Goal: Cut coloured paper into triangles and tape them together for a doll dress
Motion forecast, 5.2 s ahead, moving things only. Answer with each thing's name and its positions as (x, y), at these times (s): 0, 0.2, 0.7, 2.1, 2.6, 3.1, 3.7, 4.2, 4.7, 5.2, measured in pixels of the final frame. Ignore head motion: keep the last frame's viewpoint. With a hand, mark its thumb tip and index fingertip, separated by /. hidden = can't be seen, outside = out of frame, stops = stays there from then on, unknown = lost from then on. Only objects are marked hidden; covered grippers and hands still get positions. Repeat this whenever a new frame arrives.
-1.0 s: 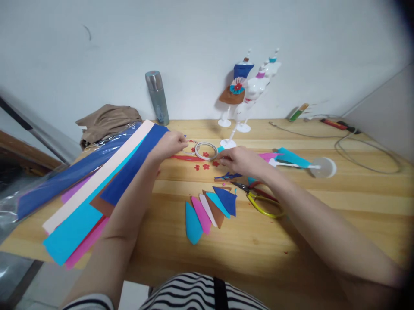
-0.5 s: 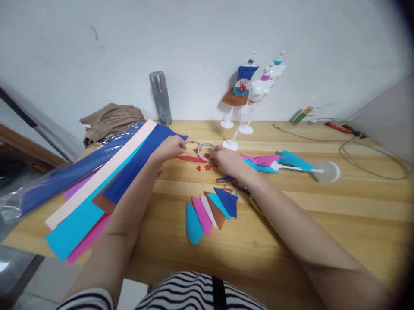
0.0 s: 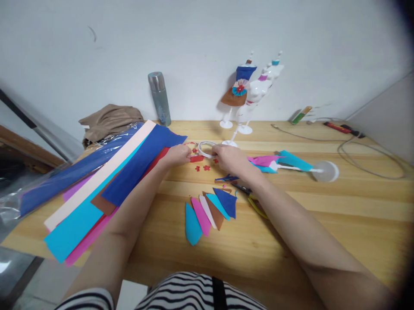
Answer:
white tape roll: (208, 149) (211, 142) (211, 142) (216, 140) (214, 152) (221, 154) (218, 152) (221, 143) (223, 138) (225, 139)
left hand: (187, 158)/(186, 162) (184, 157)/(182, 161) (196, 151)/(197, 152) (200, 142)/(199, 146) (203, 139)/(206, 142) (208, 149)/(202, 150) (195, 139)/(191, 139) (194, 133)/(189, 134) (199, 140)/(194, 139) (205, 145)/(198, 146)
right hand: (220, 156)/(212, 157) (220, 152)/(215, 153) (214, 153)/(217, 150) (215, 146)/(222, 145) (211, 153)/(217, 152) (221, 138)/(220, 151) (222, 143)/(217, 148) (222, 140)/(215, 143) (232, 133)/(227, 133) (238, 133)/(235, 130)

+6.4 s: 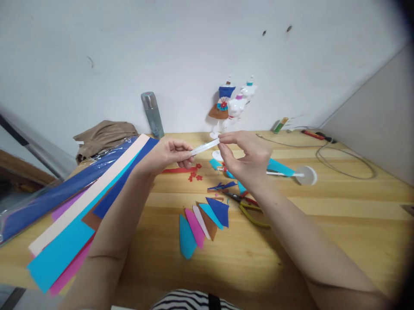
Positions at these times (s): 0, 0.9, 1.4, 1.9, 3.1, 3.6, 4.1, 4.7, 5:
white tape roll: (204, 147) (179, 118) (190, 122) (203, 128) (226, 159) (229, 162) (235, 173) (226, 161) (217, 170)
scissors with yellow and red handles: (248, 206) (248, 206) (248, 206) (248, 204) (278, 203) (271, 199) (265, 201) (266, 211) (264, 214)
left hand: (198, 156)/(192, 158) (163, 123)/(159, 134) (174, 125)/(172, 131) (191, 133)/(188, 137) (221, 159)/(215, 164) (225, 163)/(219, 168) (233, 175)/(226, 180) (216, 169)/(211, 170) (198, 173)/(195, 175)
right hand: (221, 142)/(219, 146) (218, 144)/(224, 146) (225, 157)/(233, 162) (248, 203)/(243, 200) (281, 204)/(266, 191) (269, 198)/(263, 187) (267, 197)/(257, 195) (272, 213)/(258, 204) (247, 185)/(235, 169)

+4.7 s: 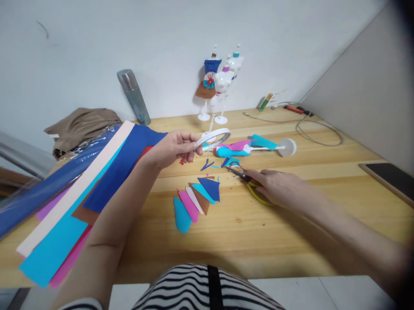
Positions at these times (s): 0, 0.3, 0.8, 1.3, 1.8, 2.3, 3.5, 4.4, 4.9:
white tape roll: (214, 139) (205, 148) (192, 126) (196, 141) (197, 146) (195, 141) (183, 142) (181, 148) (181, 149)
left hand: (205, 147)/(199, 150) (186, 153)/(185, 157) (178, 138)/(176, 139) (182, 150)/(182, 148) (183, 153)/(182, 151) (177, 148)/(183, 143) (169, 121)/(175, 139) (174, 129)/(186, 144) (177, 131)/(188, 147)
right hand: (257, 184)/(245, 179) (235, 160)/(224, 147) (204, 168)/(209, 168) (204, 161)/(207, 164) (210, 149)/(205, 148) (203, 147)/(205, 145) (202, 159)/(205, 159) (213, 179)/(210, 182) (220, 179)/(219, 180)

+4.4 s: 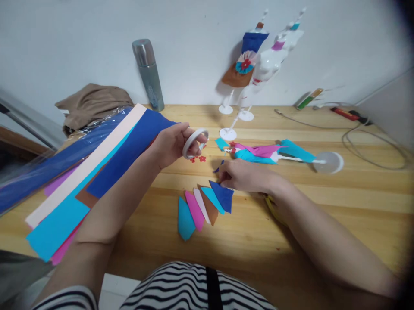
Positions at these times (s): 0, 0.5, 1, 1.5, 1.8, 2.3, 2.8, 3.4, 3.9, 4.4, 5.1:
white tape roll: (195, 144) (196, 145) (206, 156) (209, 153) (204, 153) (193, 141) (195, 145) (200, 149) (206, 159) (209, 157) (210, 157)
dark blue paper triangle: (224, 195) (225, 195) (233, 175) (239, 160) (240, 161) (224, 179) (216, 182) (228, 165) (241, 152) (241, 156) (238, 161)
left hand: (191, 120)/(203, 141) (194, 123)/(204, 144) (207, 131)/(209, 161) (206, 126)/(213, 159) (207, 134)/(215, 151) (189, 125)/(203, 133) (196, 119)/(205, 140) (201, 123)/(209, 147) (208, 130)/(208, 159) (215, 137)/(215, 158) (219, 143)/(208, 163)
right hand: (225, 183)/(222, 185) (234, 185)/(234, 187) (230, 171)/(228, 157) (237, 159)/(231, 151) (236, 159)/(238, 154) (216, 178)/(226, 173) (211, 185)/(213, 184) (218, 168)/(226, 166) (229, 155)/(237, 153) (233, 159)/(232, 154) (224, 156)/(222, 158)

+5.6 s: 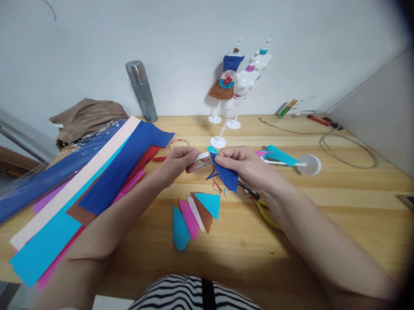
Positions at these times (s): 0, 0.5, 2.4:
white tape roll: (201, 161) (204, 160) (208, 152)
dark blue paper triangle: (226, 174) (223, 177) (218, 169)

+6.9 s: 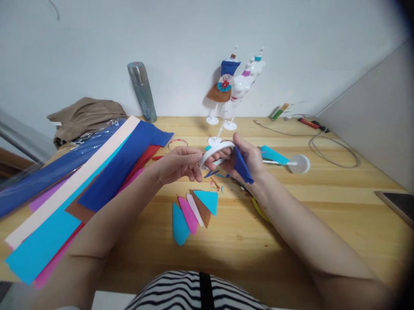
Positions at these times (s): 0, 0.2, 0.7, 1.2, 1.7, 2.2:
white tape roll: (217, 155) (218, 155) (219, 153) (204, 144) (205, 154) hidden
dark blue paper triangle: (242, 166) (242, 168) (242, 164) (224, 154) (222, 162) hidden
left hand: (208, 156)/(208, 167) (210, 159)/(205, 167) (209, 162)/(202, 172) (191, 153)/(189, 156) (189, 156)/(194, 165) (187, 155)/(198, 158)
right hand: (232, 127)/(233, 153) (238, 123)/(232, 154) (246, 123)/(224, 131) (209, 168)/(217, 167) (224, 142)/(216, 145) unknown

